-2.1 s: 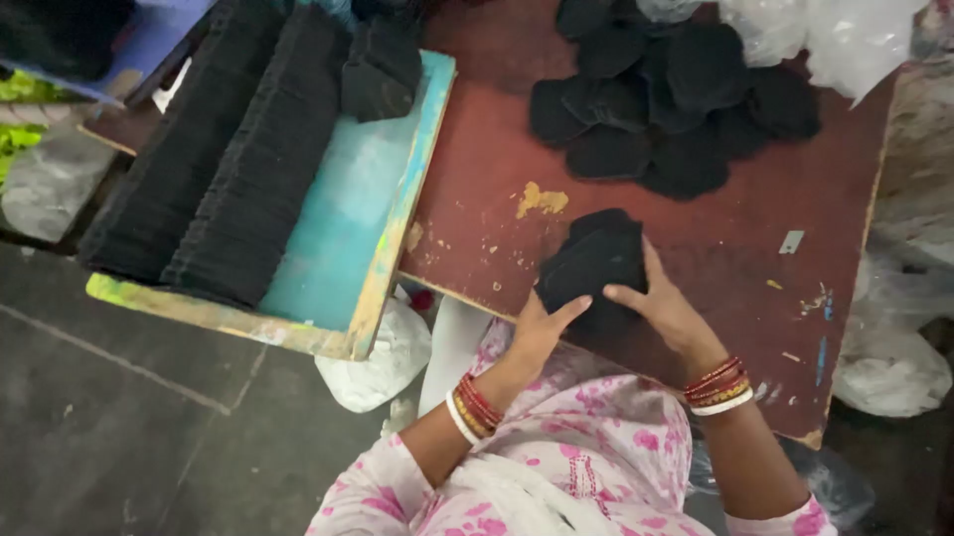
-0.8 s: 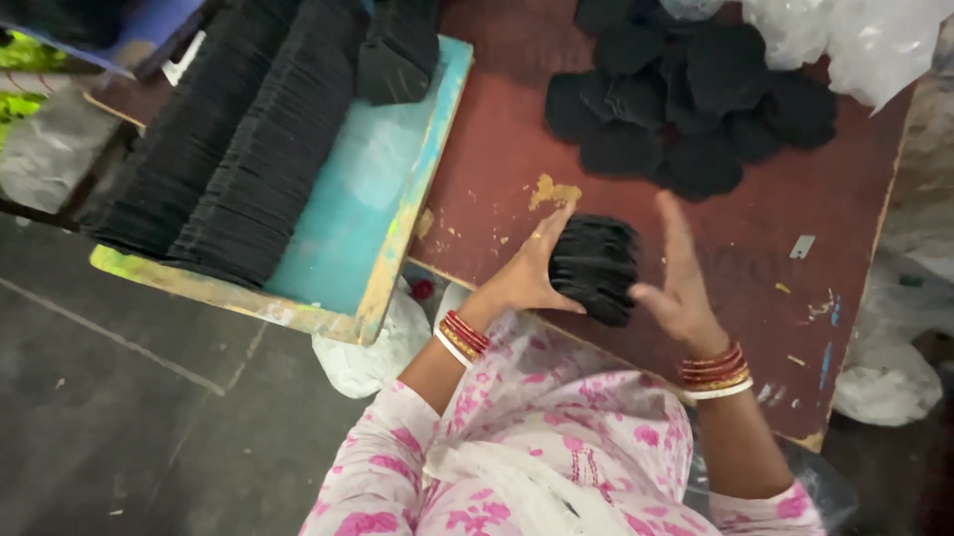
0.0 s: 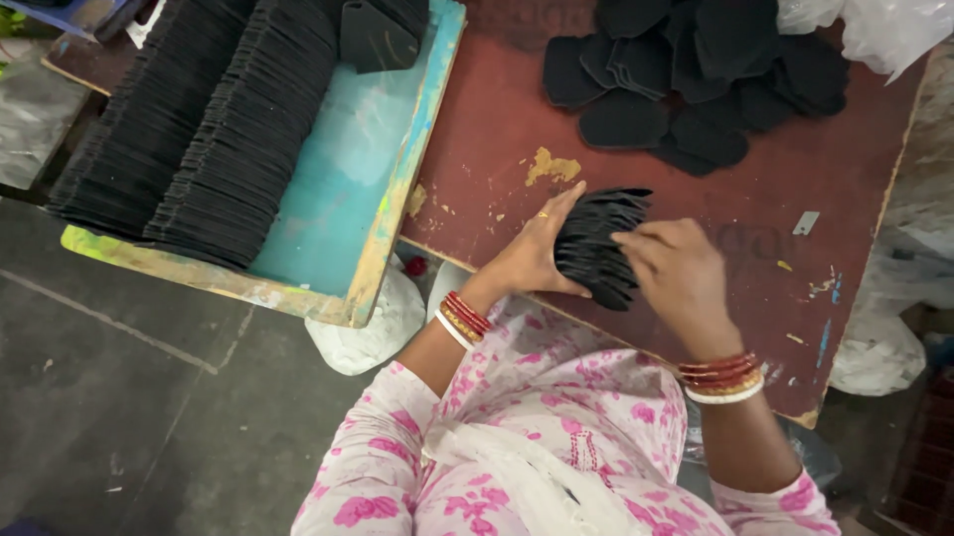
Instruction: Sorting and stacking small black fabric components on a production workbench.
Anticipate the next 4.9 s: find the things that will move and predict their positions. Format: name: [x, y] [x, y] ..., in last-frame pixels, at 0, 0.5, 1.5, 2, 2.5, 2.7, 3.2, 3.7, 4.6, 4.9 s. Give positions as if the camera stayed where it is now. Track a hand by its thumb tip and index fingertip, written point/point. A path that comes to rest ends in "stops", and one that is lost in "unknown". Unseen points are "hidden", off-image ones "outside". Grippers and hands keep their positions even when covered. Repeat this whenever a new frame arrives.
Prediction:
thick stack of black fabric pieces: [599, 246] [596, 233] [597, 242] [587, 247] [593, 254] [591, 238] [589, 254] [438, 90] [397, 69] [391, 66]
left hand: [587, 296]/[581, 182] [595, 282]/[587, 176] [600, 295]/[593, 187] [588, 292]/[578, 189] [569, 304]/[571, 204] [579, 300]/[570, 191] [563, 305]/[564, 202] [482, 214]/[478, 194] [484, 224]/[473, 194] [484, 222]/[476, 189]
right hand: [623, 250]/[615, 236] [619, 224]/[623, 179] [590, 265]/[616, 193] [569, 268]/[599, 184] [596, 311]/[631, 211] [579, 304]/[631, 209] [589, 304]/[612, 203] [436, 129]/[446, 20] [365, 90]/[400, 22] [364, 97]/[400, 25]

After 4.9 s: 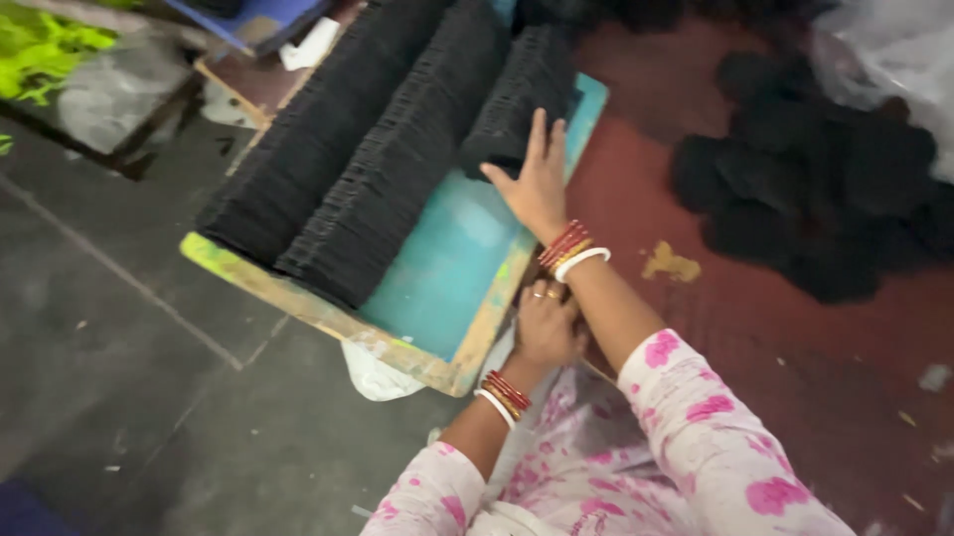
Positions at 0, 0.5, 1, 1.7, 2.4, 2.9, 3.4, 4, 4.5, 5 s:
thick stack of black fabric pieces: [505, 131] [489, 149] [489, 149] [489, 149] [489, 149] hidden hidden hidden hidden hidden
bunch of black fabric pieces: [887, 164] [887, 164] [822, 196] [743, 308] [649, 385] [651, 405] [610, 398] [621, 403] [629, 396] [631, 403]
small stack of black fabric pieces: [750, 234] [750, 234] [750, 234] [713, 281] [732, 317] stops
small bunch of black fabric pieces: hidden hidden hidden [878, 331] [848, 351] stops
black fabric piece: hidden hidden hidden [852, 356] [823, 376] stops
left hand: [581, 327]/[581, 291] [577, 323]/[582, 296] [578, 324]/[584, 295] [617, 350]/[601, 307] [629, 409]/[624, 368] [627, 432]/[627, 395] [602, 426]/[603, 390] [614, 440]/[614, 403] [612, 430]/[614, 399] [610, 430]/[609, 400]
right hand: [486, 169]/[546, 111] [827, 141]/[886, 120] [820, 199]/[870, 164] [747, 315]/[812, 283] [717, 421]/[720, 410] [725, 443]/[729, 440] [750, 431]/[781, 424] [679, 441]/[697, 426] [740, 429]/[762, 422] [756, 414]/[766, 398]

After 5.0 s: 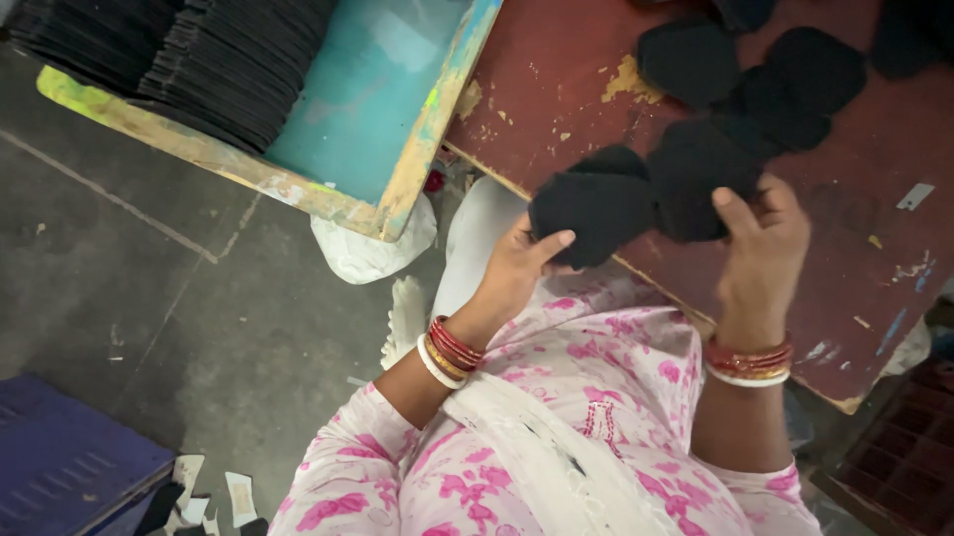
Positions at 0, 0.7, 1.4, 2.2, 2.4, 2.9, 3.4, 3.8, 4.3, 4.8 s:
bunch of black fabric pieces: [592, 211] [593, 196] [578, 199] [597, 208] [593, 201] [611, 212] [598, 210] [584, 221] [597, 218] [693, 191]
left hand: [568, 238]/[569, 211] [578, 249]/[585, 199] [559, 224]/[575, 201] [575, 232]/[577, 198] [557, 227]/[569, 205] [582, 242]/[597, 224] [562, 226]/[575, 210] [570, 235]/[584, 220] [563, 222]/[584, 199] [568, 213]/[572, 178]
right hand: [718, 191]/[730, 174] [600, 258]/[618, 209] [686, 246]/[692, 202] [658, 217]/[669, 197] [718, 219]/[779, 169] [636, 232]/[664, 222] [714, 213]/[766, 174] [629, 248]/[644, 211] [701, 205]/[727, 189] [725, 181]/[745, 151]

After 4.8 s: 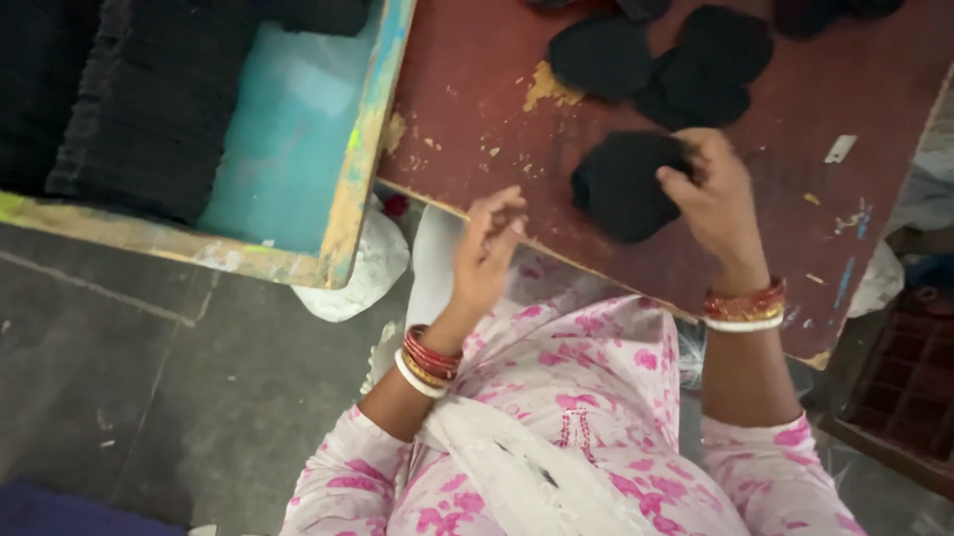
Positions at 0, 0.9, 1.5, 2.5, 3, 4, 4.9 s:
small bunch of black fabric pieces: [724, 45] [599, 169] [564, 199] [530, 205] [524, 201] [626, 182] [626, 182]
black fabric piece: [704, 89] [704, 89] [704, 89] [704, 89] [704, 89] [704, 89] [753, 105]
left hand: [516, 226]/[514, 192] [533, 189]/[559, 174] [538, 229]/[546, 206] [493, 227]/[515, 228] [488, 227]/[507, 232] [521, 196]/[525, 179] [522, 208]/[528, 196]
right hand: [663, 169]/[677, 136] [657, 175]/[618, 157] [552, 260]/[581, 206] [682, 198]/[665, 177] [714, 186]/[715, 157] [694, 136]/[703, 118] [782, 118]/[801, 105]

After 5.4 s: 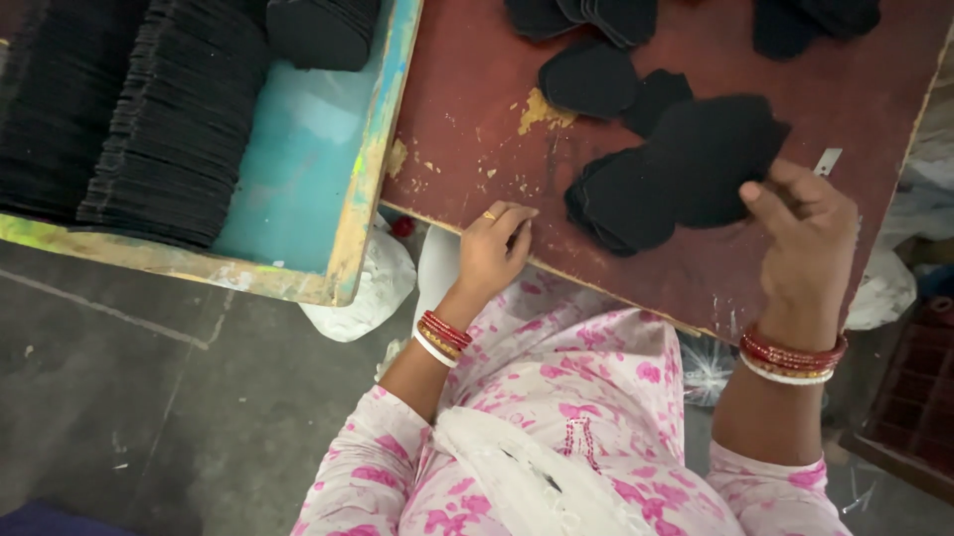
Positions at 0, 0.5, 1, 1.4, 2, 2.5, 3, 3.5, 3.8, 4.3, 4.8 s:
small stack of black fabric pieces: [587, 79] [587, 79] [587, 79] [587, 79] [587, 79] [587, 79] [580, 92] [515, 187] [502, 195] [519, 214] [500, 221]
black fabric piece: [715, 159] [628, 197] [628, 197] [628, 197] hidden hidden hidden hidden hidden hidden hidden
black fabric piece: [657, 100] [657, 100] [664, 113] [701, 124] [670, 178] [628, 192] [628, 192] hidden hidden hidden hidden
left hand: [526, 222]/[532, 212] [529, 226]/[535, 214] [530, 226]/[537, 214] [529, 232]/[534, 218] [530, 232]/[535, 217] [531, 237]/[538, 223] [539, 243]/[543, 226] [528, 188]/[506, 150] [510, 224]/[515, 195] [509, 242]/[536, 220] [503, 242]/[517, 211]
right hand: [752, 190]/[764, 168] [637, 229]/[635, 212] [682, 123]/[716, 111] [743, 154]/[770, 131] [721, 212]/[742, 185] [669, 158]/[700, 115] [593, 90]/[593, 21] [529, 165]/[509, 158] [559, 189]/[556, 177] [538, 247]/[555, 216] [621, 215]/[621, 208]

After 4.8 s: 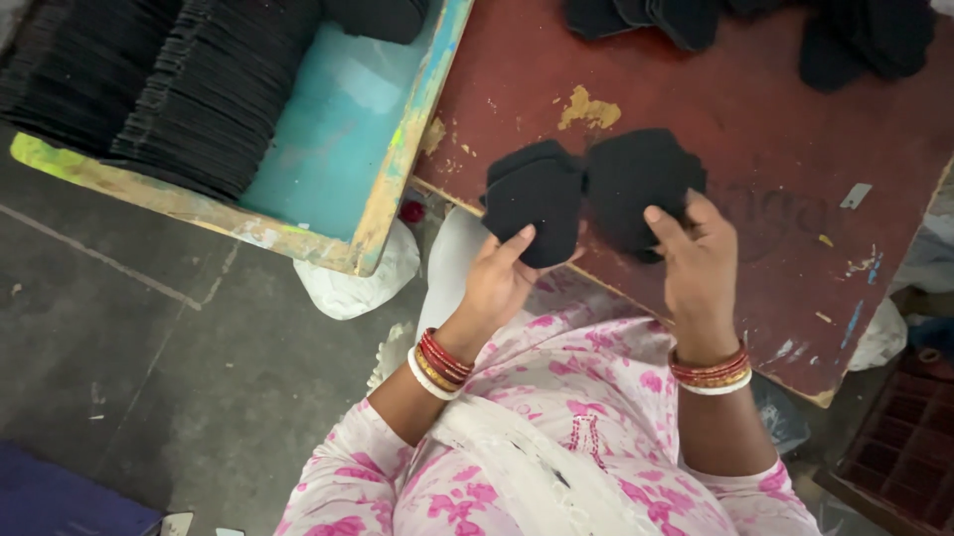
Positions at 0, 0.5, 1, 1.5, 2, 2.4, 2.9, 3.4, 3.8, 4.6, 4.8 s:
small stack of black fabric pieces: [532, 203] [530, 202] [574, 227] [553, 210] [694, 188] hidden hidden hidden hidden hidden hidden
fanned bunch of black fabric pieces: [678, 19] [678, 19] [678, 19] [678, 19] [678, 19] [678, 19] outside [621, 142] [558, 230] [569, 230] [579, 233]
left hand: [527, 227]/[543, 198] [523, 227]/[538, 196] [544, 244]/[576, 226] [533, 227]/[553, 199] [594, 256]/[607, 216] [537, 165]/[539, 155] [533, 164]/[527, 159] [603, 231]/[545, 128] [535, 266]/[570, 219] [539, 257]/[572, 215] [548, 258]/[586, 223]
right hand: [648, 212]/[648, 206] [693, 210]/[729, 169] [595, 250]/[622, 225] [682, 199]/[725, 154] [699, 199]/[728, 168] [710, 118]/[741, 76] outside [648, 161]/[665, 108] [584, 281]/[586, 232] [709, 217]/[745, 182] [672, 230]/[711, 196]

